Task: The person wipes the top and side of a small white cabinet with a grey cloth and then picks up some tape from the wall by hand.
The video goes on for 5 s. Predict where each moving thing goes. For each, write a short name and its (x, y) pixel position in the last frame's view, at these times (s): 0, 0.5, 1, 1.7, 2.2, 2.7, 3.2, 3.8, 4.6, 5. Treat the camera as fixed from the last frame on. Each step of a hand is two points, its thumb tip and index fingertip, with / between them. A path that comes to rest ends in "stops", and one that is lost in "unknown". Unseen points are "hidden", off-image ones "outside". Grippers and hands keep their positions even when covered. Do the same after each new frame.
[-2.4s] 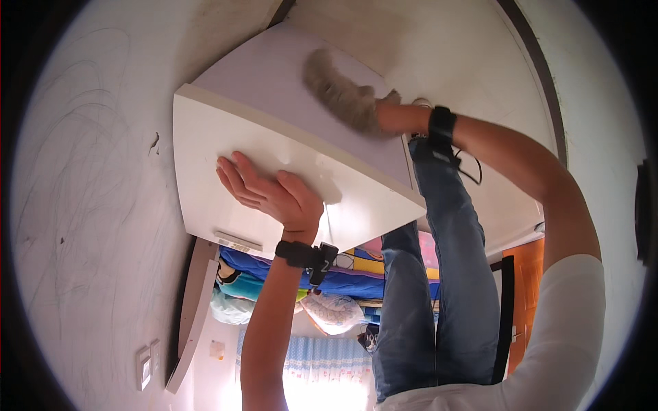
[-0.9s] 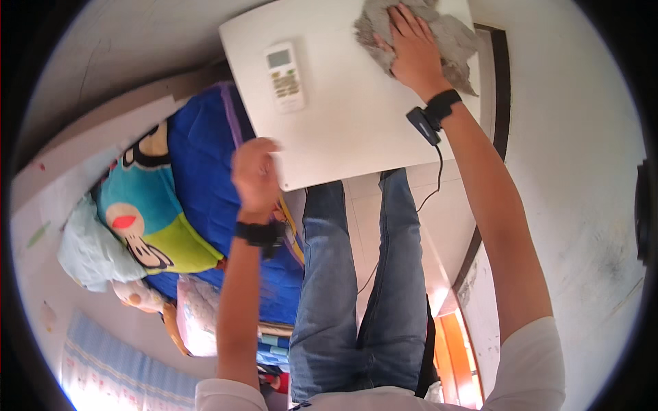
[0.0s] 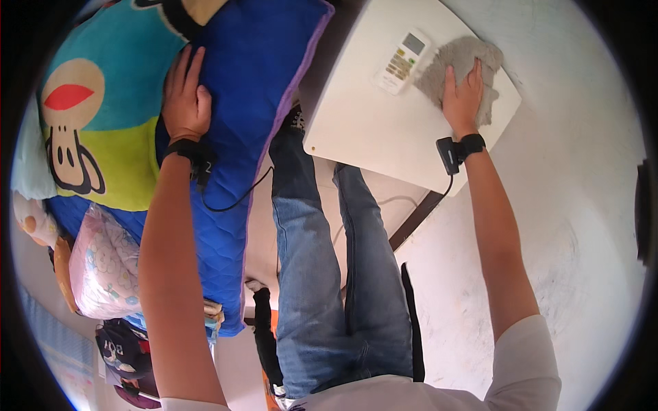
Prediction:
grey cloth: (460, 74) (410, 138) (436, 138) (454, 131) (468, 125) (432, 160) (463, 115) (437, 151) (434, 133) (420, 153)
left hand: (199, 85)/(202, 47) (192, 89)/(191, 54) (212, 75)/(212, 51) (286, 84)/(270, 86) (285, 87)/(264, 87) (285, 85)/(267, 87) (287, 79)/(270, 82) (287, 82)/(273, 87) (289, 72)/(273, 79) (293, 74)/(274, 81)
right hand: (443, 74)/(468, 64) (384, 152)/(408, 126) (409, 138)/(429, 125) (443, 122)/(463, 120) (453, 117)/(480, 109) (419, 153)/(443, 153) (470, 106)/(501, 106) (418, 141)/(459, 130) (442, 112)/(483, 102) (382, 165)/(423, 139)

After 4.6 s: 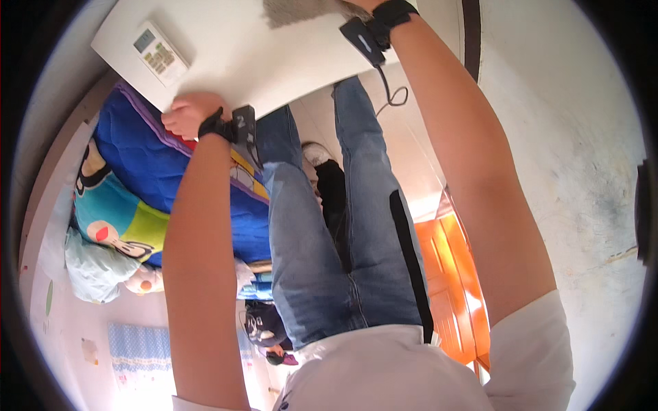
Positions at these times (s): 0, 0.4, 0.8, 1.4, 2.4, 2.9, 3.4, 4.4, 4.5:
grey cloth: (303, 10) (323, 39) (226, 12) (280, 3) outside (362, 25) (322, 9) (348, 25) (356, 26)
left hand: (169, 107)/(172, 115) (166, 110)/(171, 118) (171, 106)/(175, 115) (173, 116)/(170, 123) outside unknown
right hand: outside (290, 89)/(303, 26) (202, 10)/outside (289, 32)/outside (371, 44)/outside (384, 14)/(350, 16) (319, 13)/(313, 3) (344, 39)/(340, 16) (354, 42)/(349, 17)

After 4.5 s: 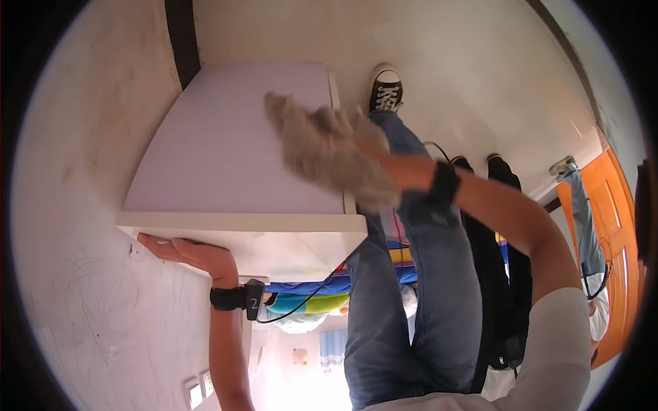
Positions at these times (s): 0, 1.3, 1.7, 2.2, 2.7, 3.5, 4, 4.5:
grey cloth: (329, 147) (287, 88) (211, 128) (278, 116) (224, 65) (242, 60) (330, 173) (330, 179)
left hand: (177, 234)/(146, 229) (185, 216)/(150, 216) (188, 222)/(156, 220) unknown
right hand: (341, 176)/(315, 145) (287, 110)/(280, 101) (247, 135)/(246, 129) (305, 139)/(302, 135) (225, 73)/(229, 72) (269, 78)/(273, 75) (345, 219)/(317, 193) (328, 226)/(317, 207)

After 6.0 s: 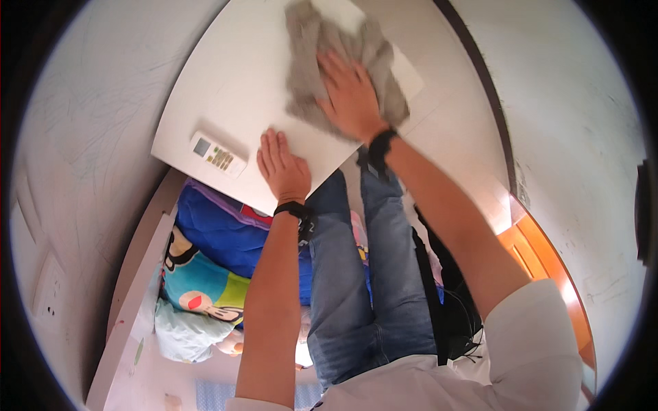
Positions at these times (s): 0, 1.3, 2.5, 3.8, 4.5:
grey cloth: (339, 70) (472, 262) (620, 303) hidden hidden
left hand: (295, 155)/(282, 131) (468, 277)/(474, 248) (609, 316)/(619, 285) unknown
right hand: (320, 96)/(318, 72) (512, 319)/(529, 285) (432, 295)/(427, 289) unknown

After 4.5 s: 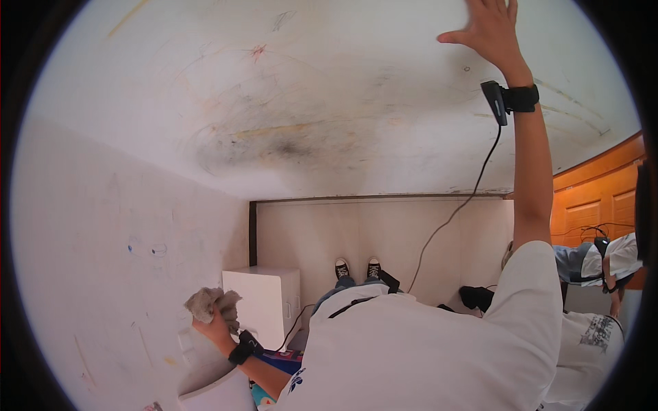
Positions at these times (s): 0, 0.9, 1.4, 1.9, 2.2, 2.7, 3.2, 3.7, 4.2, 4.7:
grey cloth: (213, 306) (235, 313) (248, 306) (230, 293) (227, 287) (219, 248) (342, 197) (365, 208) (306, 272) (312, 246)
left hand: (210, 302)/(203, 297) (210, 332)/(214, 313) (228, 312)/(230, 303) (223, 330)/(217, 304) (242, 305)/(242, 295) (256, 262)/(249, 249) (331, 218)/(328, 198) (372, 188)/(360, 171) (324, 233)/(302, 222) (337, 217)/(314, 203)
right hand: (443, 39)/outside (445, 26)/outside (439, 19)/outside unknown

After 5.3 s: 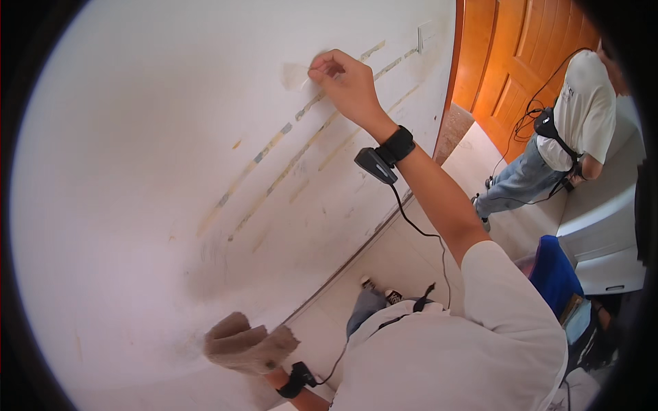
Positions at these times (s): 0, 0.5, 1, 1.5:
grey cloth: (249, 345) (314, 226) (360, 214) (383, 196)
left hand: (263, 332)/(241, 325) (331, 238)/(323, 220) (386, 224)/(373, 215) (403, 182)/(386, 178)
right hand: (313, 74)/(315, 69) (323, 70)/(311, 52) (244, 59)/(233, 54) (293, 111)/(299, 107)

